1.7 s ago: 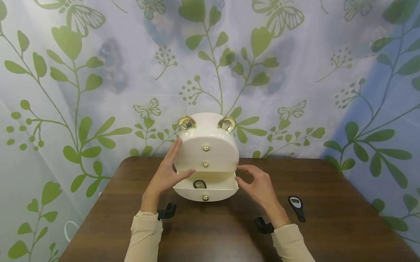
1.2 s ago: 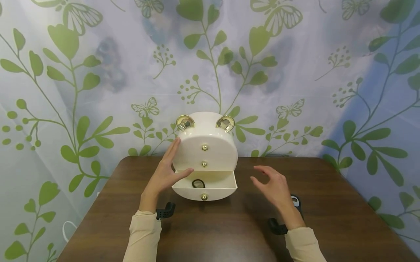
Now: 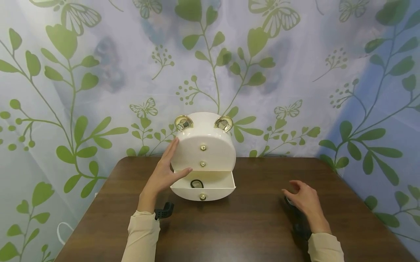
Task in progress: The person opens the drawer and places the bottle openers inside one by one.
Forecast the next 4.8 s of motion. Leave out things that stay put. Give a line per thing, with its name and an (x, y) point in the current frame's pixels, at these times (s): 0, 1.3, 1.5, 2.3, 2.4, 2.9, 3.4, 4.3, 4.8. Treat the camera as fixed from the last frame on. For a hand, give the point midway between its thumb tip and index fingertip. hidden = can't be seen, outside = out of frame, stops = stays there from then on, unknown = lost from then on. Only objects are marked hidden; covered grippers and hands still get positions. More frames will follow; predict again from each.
black bottle opener with silver head: (291, 203) (291, 200) (291, 199) (282, 188) (278, 186) (264, 178) (249, 173) (224, 171) (216, 174)
right hand: (290, 187) (293, 198) (293, 197) (281, 187) (279, 185) (265, 175) (248, 171) (223, 170) (215, 172)

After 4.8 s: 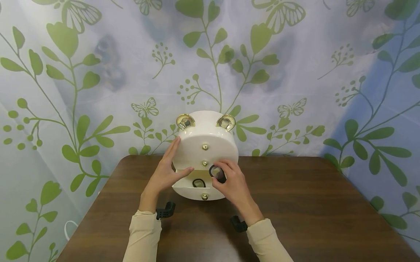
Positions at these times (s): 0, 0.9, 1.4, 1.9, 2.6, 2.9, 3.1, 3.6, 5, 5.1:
black bottle opener with silver head: (218, 174) (204, 179) (204, 179) (204, 179) (204, 179) (204, 179) (204, 179) (204, 179) (204, 179) hidden
white bottom drawer with gold knob: (205, 187) (205, 187) (205, 187) (205, 187) (205, 187) (205, 188) (205, 187) (205, 187) (205, 177) (205, 177)
right hand: (217, 172) (213, 176) (210, 179) (207, 184) (208, 195) (209, 200) (209, 200) (208, 199) (208, 183) (208, 183)

